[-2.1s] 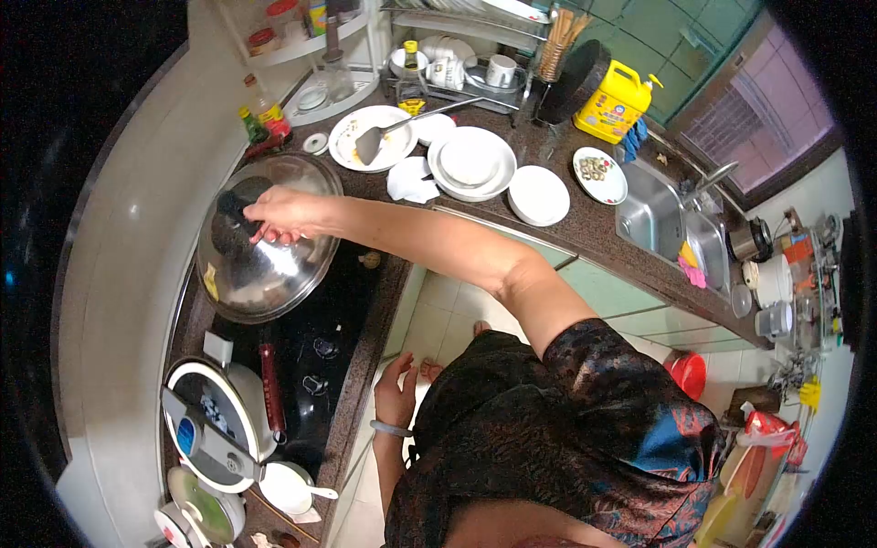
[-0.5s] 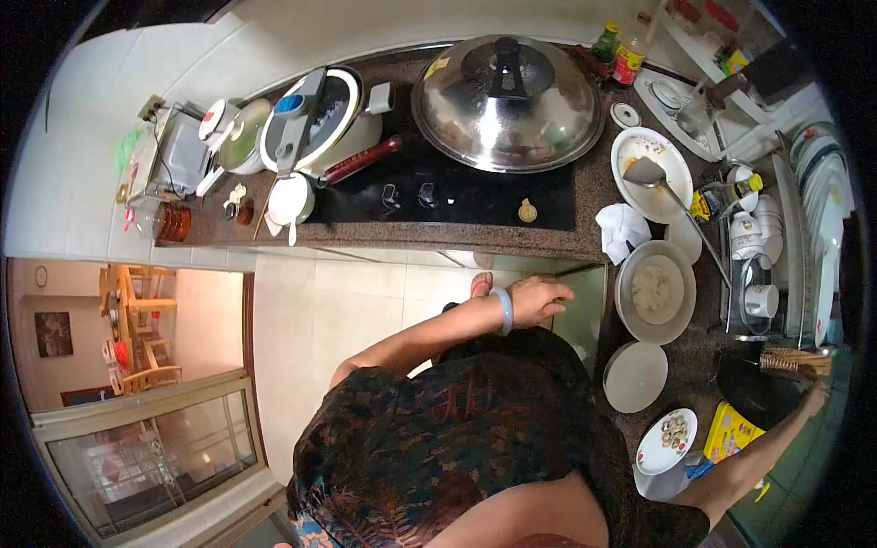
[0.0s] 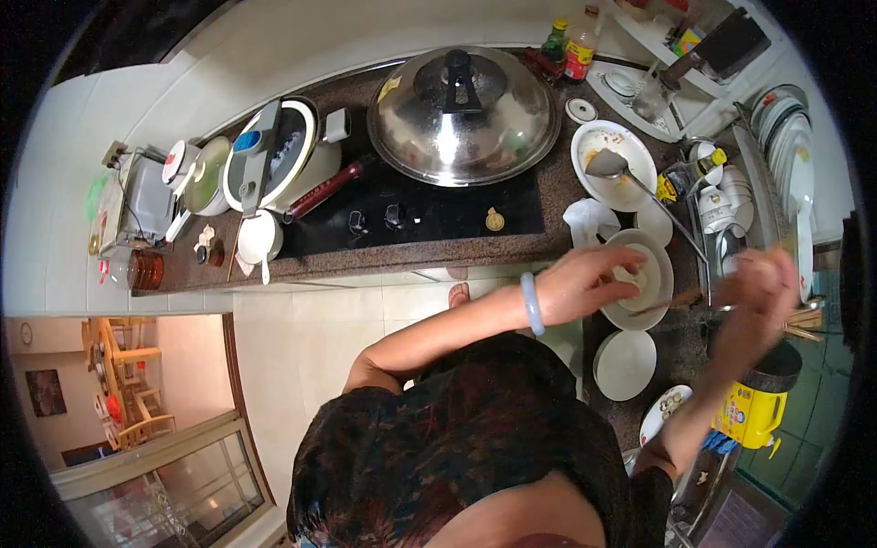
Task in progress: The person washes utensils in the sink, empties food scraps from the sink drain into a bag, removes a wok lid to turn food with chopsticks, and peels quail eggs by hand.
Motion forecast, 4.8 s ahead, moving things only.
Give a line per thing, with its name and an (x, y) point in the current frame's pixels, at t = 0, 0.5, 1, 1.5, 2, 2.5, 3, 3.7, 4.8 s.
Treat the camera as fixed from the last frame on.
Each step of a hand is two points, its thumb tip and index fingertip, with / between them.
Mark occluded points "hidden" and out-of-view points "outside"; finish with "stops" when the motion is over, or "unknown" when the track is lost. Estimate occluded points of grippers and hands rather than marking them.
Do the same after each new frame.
steel wok lid with black handle: (463, 116) (463, 116) (463, 116) (471, 115) (422, 24) (382, 37) (389, 41) (397, 42) (408, 43)
pair of wooden chopsticks: (706, 292) (520, 171) (637, 200) (665, 259) (587, 139) (504, 87) (487, 90) (522, 92) (506, 82)
green stuffed gourd piece: hidden hidden hidden hidden (506, 100) (488, 94) (480, 96) (486, 99) (460, 107)
left hand: (630, 288)/(641, 262) (541, 194)/(548, 205) (449, 104)/(456, 120) (457, 75)/(463, 81) outside outside outside outside outside
right hand: (764, 272)/(776, 253) (555, 271)/(551, 252) (663, 278)/(665, 258) (702, 319)/(697, 302) (652, 162)/(644, 156) (513, 76)/(516, 76) (489, 86)/(493, 85) (536, 80)/(540, 79) (535, 72)/(528, 77)

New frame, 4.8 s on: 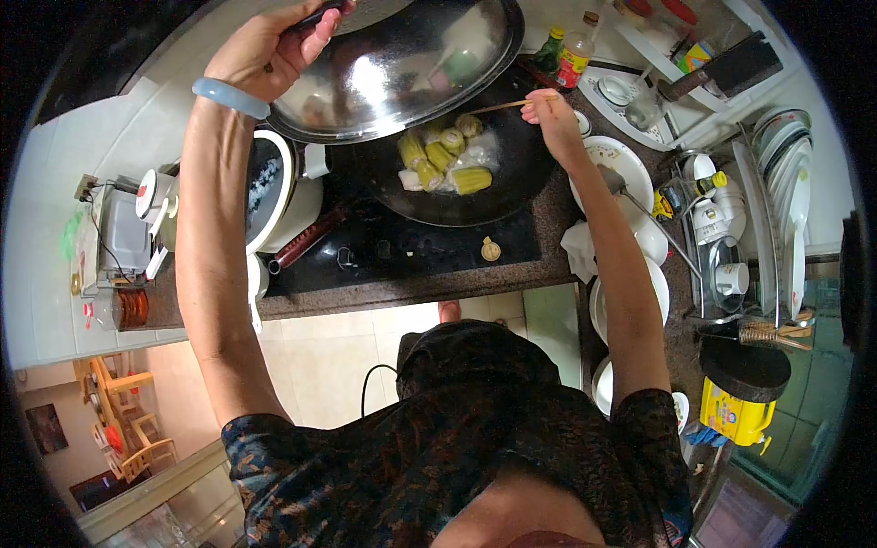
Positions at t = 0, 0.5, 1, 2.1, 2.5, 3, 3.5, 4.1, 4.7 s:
steel wok lid with black handle: (393, 63) (391, 67) (398, 66) (391, 65) (385, 66) (397, 68) (428, 78) (472, 128) (465, 143)
pair of wooden chopsticks: (504, 105) (532, 137) (515, 106) (463, 146) (447, 133) (449, 150) (513, 163) (588, 176) (606, 187)
green stuffed gourd piece: (471, 179) (471, 179) (471, 179) (438, 170) (442, 146) (446, 165) (457, 163) hidden hidden
green stuffed gourd piece: (469, 125) (493, 143) (500, 139) (500, 139) (500, 139) (500, 139) (500, 139) hidden hidden
left hand: (302, 5)/(315, 12) (303, 8)/(318, 14) (312, 5)/(327, 11) (313, 4)/(329, 11) (307, 8)/(323, 16) (318, 12)/(335, 13) (369, 24)/(384, 29) (419, 93)/(429, 99) (430, 121)/(437, 124)
right hand: (537, 95)/(528, 99) (563, 124)/(556, 126) (544, 95)/(536, 97) (484, 136)/(480, 137) (471, 133)/(465, 130) (460, 150)/(453, 147) (544, 163)/(537, 159) (612, 211)/(613, 202) (595, 223)/(597, 211)

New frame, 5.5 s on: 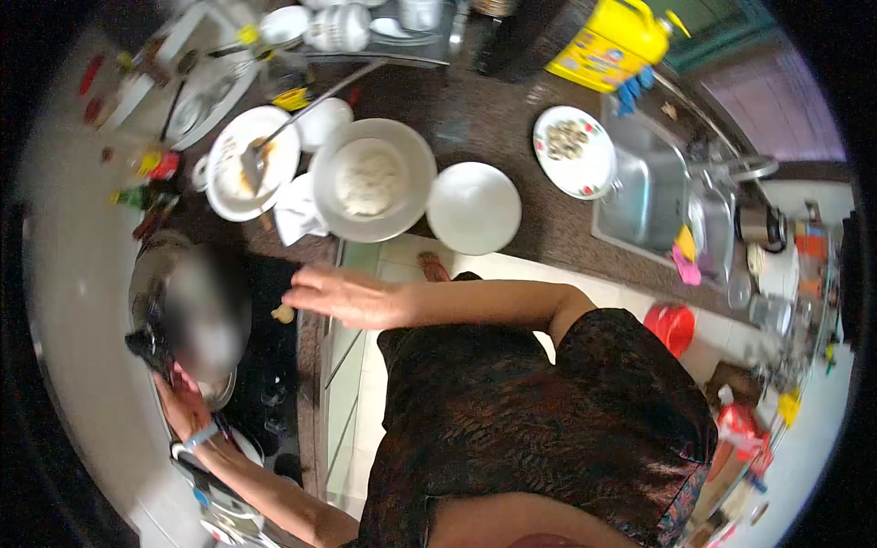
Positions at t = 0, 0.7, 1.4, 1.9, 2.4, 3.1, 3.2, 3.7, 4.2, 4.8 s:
quail egg: hidden hidden (586, 145) (563, 233) (558, 232) (562, 231) (560, 231) (557, 231) stops
left hand: (154, 372)/(167, 359) (382, 344)/(371, 335) (476, 244)/(471, 249) (502, 234)/(495, 240) (537, 259)/(526, 260) (548, 252)/(539, 249) stops
right hand: (332, 309)/(290, 297) (593, 220)/(589, 208) (589, 161)/(585, 150) (567, 238)/(561, 226) (562, 237)/(556, 223) (563, 238)/(560, 222) (561, 235)/(557, 220) (558, 237)/(553, 223) (563, 234)/(560, 226) (560, 229)/(551, 223)

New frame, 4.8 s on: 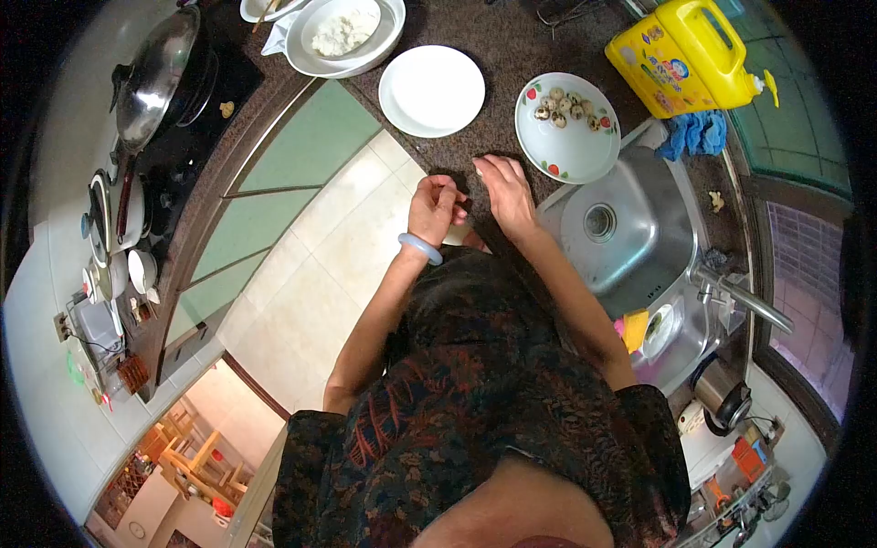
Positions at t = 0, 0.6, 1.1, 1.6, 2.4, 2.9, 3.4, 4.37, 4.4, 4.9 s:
quail egg: (480, 169) (483, 172) (476, 180) (509, 161) (493, 160) (481, 160) (501, 145) (481, 164) stops
left hand: (452, 186)/(452, 182) (451, 184)/(451, 180) (446, 139)/(481, 128) (493, 131)/(506, 109) (497, 146)/(523, 123) (409, 95)/(472, 77) (452, 116)/(502, 108) (478, 139)/(498, 119) (477, 138)/(496, 118) (474, 162)/(482, 144)
right hand: (489, 176)/(480, 159) (486, 177)/(487, 167) (481, 196)/(481, 165) (543, 161)/(517, 129) (547, 149)/(548, 99) (491, 217)/(492, 144) (498, 152)/(516, 98) (523, 163)/(538, 136) (523, 165)/(537, 141) (491, 183)/(502, 159)

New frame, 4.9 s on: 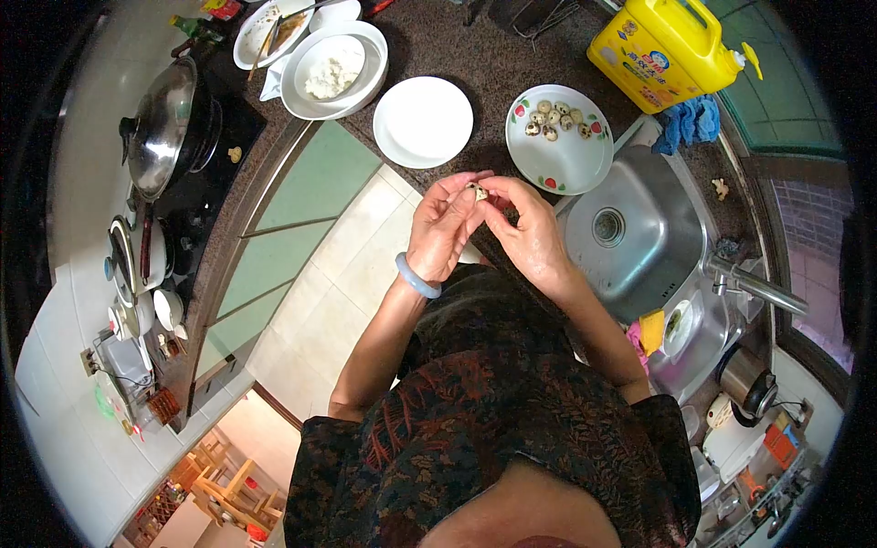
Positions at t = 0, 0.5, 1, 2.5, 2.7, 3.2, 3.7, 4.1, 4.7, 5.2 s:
right hand: (483, 209)/(490, 185) (484, 204)/(481, 187) (486, 203)/(480, 186) (490, 188)/(493, 180) (485, 194)/(489, 182) (493, 200)/(488, 185) (489, 198)/(486, 187) (496, 188)/(498, 181) (487, 197)/(487, 187) (488, 191)/(491, 187)

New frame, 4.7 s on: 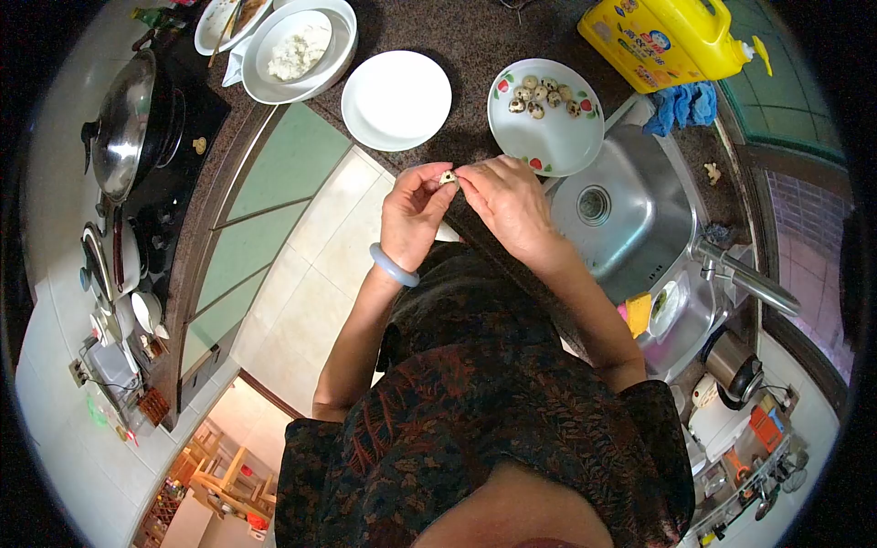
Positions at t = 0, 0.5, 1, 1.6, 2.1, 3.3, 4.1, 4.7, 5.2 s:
left hand: (451, 189)/(449, 168) (449, 190)/(452, 168) (440, 183)/(443, 162) (450, 189)/(444, 167) (440, 187)/(443, 167) (424, 175)/(433, 160) (454, 180)/(444, 162) (442, 175)/(439, 156) (442, 173)/(441, 155)
right hand: (468, 184)/(468, 174) (469, 178)/(472, 173) (466, 181)/(471, 170) (466, 179)/(470, 170) (467, 184)/(472, 173) (482, 169)/(475, 171) (467, 178)/(472, 163) (468, 174)/(472, 165) (458, 183)/(466, 167)

